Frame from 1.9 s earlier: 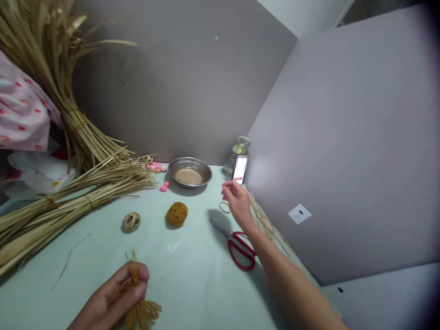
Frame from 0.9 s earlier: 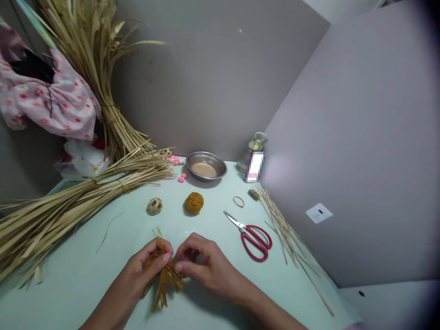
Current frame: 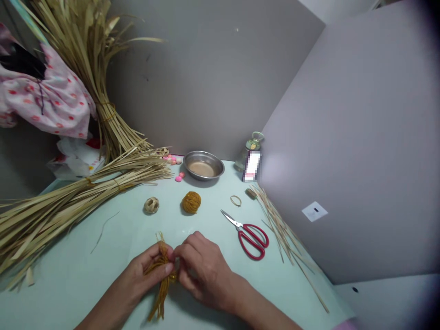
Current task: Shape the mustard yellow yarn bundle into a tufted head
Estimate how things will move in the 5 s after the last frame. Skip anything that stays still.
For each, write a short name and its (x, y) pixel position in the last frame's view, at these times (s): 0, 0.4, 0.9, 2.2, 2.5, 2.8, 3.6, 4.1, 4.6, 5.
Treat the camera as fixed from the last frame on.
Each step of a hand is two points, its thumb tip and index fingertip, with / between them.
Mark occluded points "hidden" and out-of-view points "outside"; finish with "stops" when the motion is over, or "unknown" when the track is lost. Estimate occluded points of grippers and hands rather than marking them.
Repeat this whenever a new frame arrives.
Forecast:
left hand: (175, 261)/(172, 264) (175, 259)/(170, 266) (173, 256)/(170, 262) (173, 254)/(169, 265) (169, 250)/(167, 262) (175, 254)/(175, 267) (171, 251)/(170, 262) stops
right hand: (183, 261)/(176, 263) (172, 255)/(179, 266) (172, 257)/(176, 261) (168, 270)/(175, 265) (164, 271)/(174, 262) (176, 247)/(181, 272) (180, 241)/(181, 252) (185, 236)/(182, 251) (189, 227)/(186, 240) (173, 250)/(179, 262)

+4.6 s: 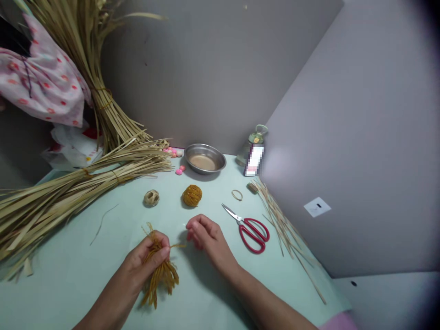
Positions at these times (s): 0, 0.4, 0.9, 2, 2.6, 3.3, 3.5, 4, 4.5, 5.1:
left hand: (171, 243)/(167, 253) (173, 243)/(174, 254) (171, 243)/(174, 253) (164, 237)/(166, 244) (169, 241)/(170, 251) (171, 247)/(167, 258) (172, 245)/(171, 254) (177, 250)/(175, 258) (174, 247)/(171, 257) (173, 243)/(172, 253)
right hand: (190, 221)/(187, 233) (174, 243)/(180, 255) (171, 249)/(176, 252) (170, 256)/(178, 253) (172, 249)/(178, 247) (169, 258)/(177, 252) (172, 253)/(177, 250) (170, 252)/(178, 251) (182, 232)/(179, 250) (175, 243)/(179, 251)

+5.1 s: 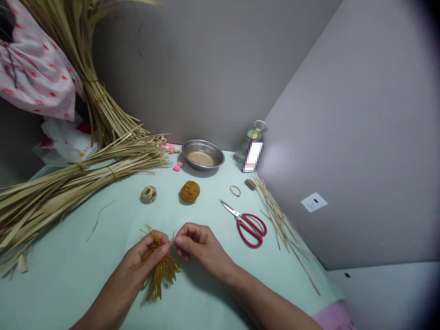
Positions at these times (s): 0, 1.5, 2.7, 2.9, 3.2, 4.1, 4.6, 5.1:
left hand: (171, 239)/(171, 249) (168, 237)/(168, 249) (177, 246)/(175, 250) (173, 240)/(172, 250) (168, 235)/(168, 245) (172, 239)/(170, 244) (173, 243)/(173, 248) (169, 236)/(171, 237)
right hand: (173, 238)/(177, 247) (172, 256)/(173, 252) (177, 242)/(179, 239) (177, 243)/(179, 240) (175, 247)/(178, 243) (171, 249)/(177, 246) (180, 230)/(180, 231) (170, 249)/(174, 249)

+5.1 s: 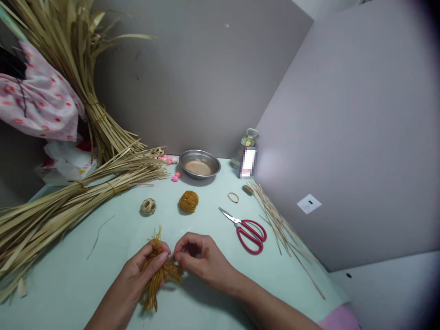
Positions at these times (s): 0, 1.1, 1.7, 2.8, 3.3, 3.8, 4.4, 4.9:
left hand: (170, 248)/(172, 249) (170, 252)/(172, 256) (173, 254)/(172, 259) (166, 249)/(170, 254) (172, 253)/(174, 247) (167, 248)/(169, 257) (171, 252)/(170, 250) (169, 248)/(172, 251)
right hand: (171, 260)/(175, 260) (173, 248)/(179, 264) (165, 269)/(175, 262) (169, 270)/(177, 261) (168, 262)/(177, 257) (167, 267)/(174, 262) (168, 257)/(176, 255) (176, 247)/(177, 251)

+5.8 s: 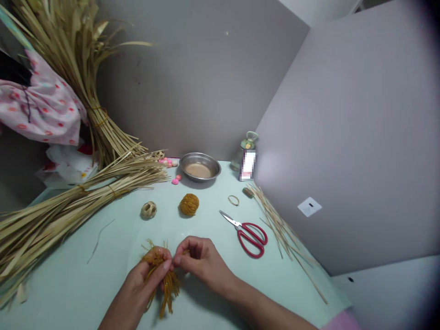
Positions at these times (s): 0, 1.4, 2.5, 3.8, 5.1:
left hand: (173, 257)/(175, 258) (172, 257)/(169, 270) (172, 257)/(172, 268) (178, 263)/(177, 265) (166, 257)/(165, 256)
right hand: (169, 262)/(176, 262) (170, 261)/(177, 262) (171, 262)/(176, 262) (174, 254)/(174, 258) (163, 287)/(170, 268)

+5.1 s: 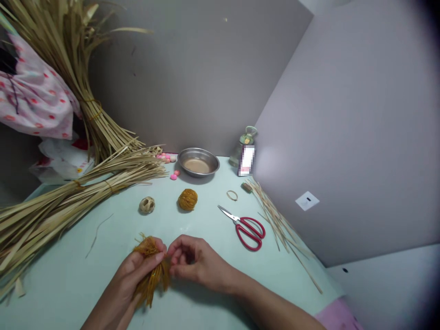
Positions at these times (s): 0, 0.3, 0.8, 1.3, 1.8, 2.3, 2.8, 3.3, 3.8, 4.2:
left hand: (164, 250)/(164, 249) (169, 250)/(169, 252) (171, 253)/(170, 256) (170, 251)/(174, 249) (172, 252)/(175, 251) (167, 249)/(170, 254) (167, 249)/(171, 243) (172, 253)/(174, 250) (168, 251)/(170, 249) (164, 247)/(170, 245)
right hand: (161, 279)/(169, 261) (165, 270)/(171, 256) (179, 236)/(178, 245) (169, 251)/(178, 258) (167, 263)/(174, 260) (169, 267)/(174, 261) (167, 263)/(176, 258) (164, 266)/(173, 261) stops

